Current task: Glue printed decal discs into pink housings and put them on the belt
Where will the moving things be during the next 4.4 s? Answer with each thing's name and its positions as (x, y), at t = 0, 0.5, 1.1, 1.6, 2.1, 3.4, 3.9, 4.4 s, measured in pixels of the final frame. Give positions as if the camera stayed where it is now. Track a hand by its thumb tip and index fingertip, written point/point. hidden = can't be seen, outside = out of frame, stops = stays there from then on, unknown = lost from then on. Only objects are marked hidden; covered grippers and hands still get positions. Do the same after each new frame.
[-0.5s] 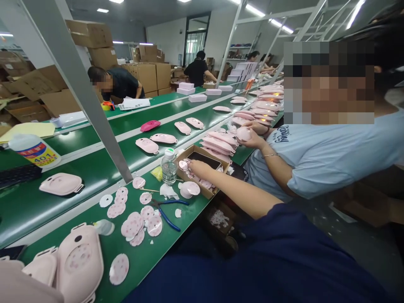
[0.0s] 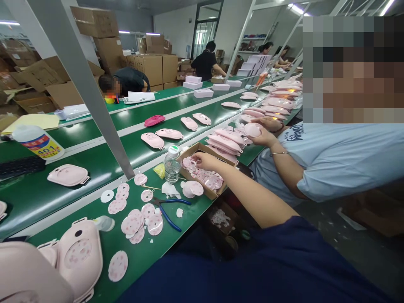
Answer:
pink oval housing: hidden hidden (100, 256) (101, 249) (96, 255) (97, 248) (94, 251) (69, 263)
small white cartoon character decal: hidden (142, 238) (91, 268) (101, 259) (97, 265) (94, 267) (90, 271) (82, 280)
right hand: (190, 163)/(190, 160) (148, 241)/(145, 229) (104, 268)/(88, 269) (106, 262)/(115, 213) (101, 261)/(103, 225) (105, 267)/(99, 233) (102, 267)/(97, 232) (93, 282)/(89, 237)

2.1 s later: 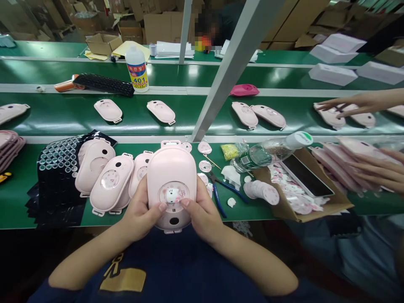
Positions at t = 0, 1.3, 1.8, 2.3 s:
pink oval housing: (172, 187) (176, 183) (173, 184) (157, 180)
small white cartoon character decal: (172, 195) (174, 197) (170, 198) (162, 199)
left hand: (164, 200)/(160, 170) (176, 201)/(168, 179) (177, 202)/(173, 182) (166, 198)/(162, 178)
right hand: (180, 197)/(179, 167) (181, 203)/(182, 173) (179, 202)/(180, 171) (164, 204)/(174, 171)

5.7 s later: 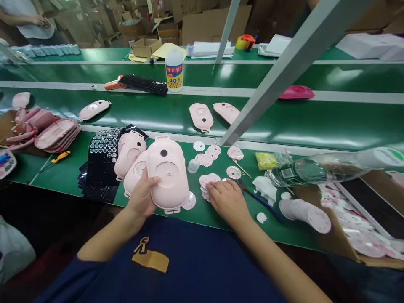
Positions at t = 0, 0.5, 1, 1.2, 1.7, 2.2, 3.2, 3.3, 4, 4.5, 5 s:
pink oval housing: (167, 173) (164, 178) (179, 195) (183, 201) (188, 198) (185, 193) hidden hidden (188, 194) (189, 189) (167, 179)
round pink printed disc: hidden (209, 182) (188, 207) (185, 205) (188, 208) (186, 206) hidden hidden (185, 204) (187, 204) (164, 191)
left hand: (160, 175)/(156, 156) (158, 181)/(155, 160) (171, 197)/(176, 170) (175, 203)/(181, 176) (188, 209)/(179, 176) (189, 204)/(177, 176) unknown
right hand: (211, 190)/(206, 187) (209, 187)/(205, 184) (210, 208)/(196, 206) (201, 216)/(187, 209) (199, 216)/(194, 212) (197, 207)/(188, 199) (187, 210)/(161, 194) (197, 208)/(167, 182) (202, 215)/(228, 162) (192, 207)/(199, 169) (200, 192)/(213, 157)

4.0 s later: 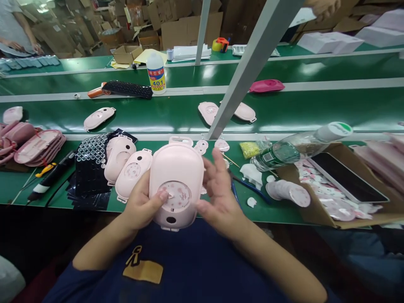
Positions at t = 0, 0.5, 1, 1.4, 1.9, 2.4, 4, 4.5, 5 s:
pink oval housing: (176, 185) (178, 181) (155, 176) (151, 172) (167, 170) (171, 174) hidden hidden (176, 175)
small clear glue bottle with yellow tip: (183, 160) (183, 160) (183, 160) (187, 158) (203, 198) (208, 205) (183, 160) (181, 161) hidden
round pink printed disc: (175, 196) (178, 196) (155, 187) (153, 181) (168, 187) (170, 193) hidden hidden (176, 180)
left hand: (168, 190)/(168, 167) (168, 192)/(165, 168) (151, 184)/(146, 166) (149, 179)/(142, 161) (161, 191)/(157, 159) (161, 200)/(157, 164) unknown
right hand: (190, 202)/(210, 150) (182, 197)/(186, 161) (189, 183)/(199, 149) (184, 163)/(184, 155) (200, 202)/(188, 183) (206, 204)/(194, 188) (192, 162)/(193, 152) (315, 164)/(318, 165) (293, 175)/(290, 181)

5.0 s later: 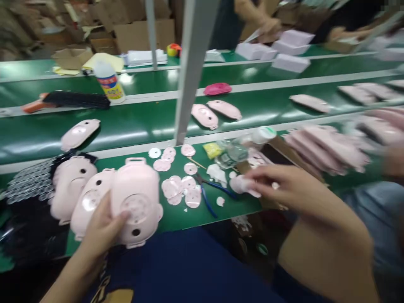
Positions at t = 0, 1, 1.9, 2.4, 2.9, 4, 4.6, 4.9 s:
pink oval housing: (136, 202) (148, 205) (145, 205) (146, 203) (148, 206) (147, 202) stops
small white cartoon character decal: (246, 184) (146, 210) (145, 212) (146, 212) (149, 213) (148, 210) (147, 211) (144, 212)
round pink printed disc: (136, 208) (149, 207) (146, 211) (148, 210) (150, 212) (149, 209) (148, 210) (146, 212)
left hand: (131, 211)/(129, 185) (142, 215)/(143, 187) (139, 218)/(138, 191) (141, 218)/(139, 189) (142, 218)/(143, 191) (138, 216)/(136, 186) (142, 219)/(137, 187) (146, 218)/(137, 187)
right hand: (239, 178)/(238, 183) (154, 222)/(147, 217) (161, 220)/(153, 216) (158, 218)/(150, 214) (161, 220)/(153, 218) (158, 214)/(168, 172) (157, 214)/(167, 174) (156, 216)/(166, 176)

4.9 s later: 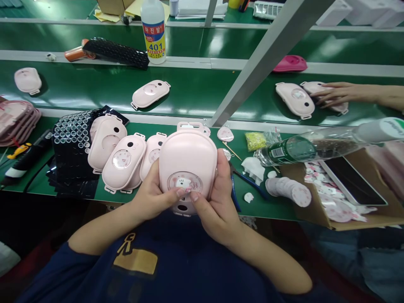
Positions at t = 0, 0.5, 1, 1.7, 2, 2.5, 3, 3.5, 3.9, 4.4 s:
pink oval housing: (187, 170) (179, 162) (181, 162) (160, 155) (107, 138) (127, 137) (143, 143) (175, 158) (182, 168) (181, 167)
small white cartoon character decal: (182, 183) (178, 185) (179, 188) (162, 173) (99, 140) (125, 136) (143, 146) (175, 164) (185, 177) (184, 178)
round pink printed disc: (185, 183) (179, 186) (181, 188) (163, 175) (101, 140) (127, 136) (144, 147) (176, 164) (186, 177) (185, 177)
left hand: (185, 188)/(175, 156) (180, 190)/(168, 159) (181, 192)/(169, 162) (163, 176)/(146, 150) (103, 140)/(97, 131) (120, 140)/(113, 121) (143, 144)/(132, 129) (165, 171)/(161, 138) (177, 192)/(168, 147) (180, 188)/(167, 148)
right hand: (192, 190)/(222, 151) (199, 205)/(190, 191) (198, 206)/(189, 189) (207, 205)/(199, 190) (225, 199)/(220, 190) (215, 196)/(210, 189) (207, 197)/(198, 193) (212, 195)/(219, 162) (191, 182)/(199, 142) (193, 180)/(198, 142)

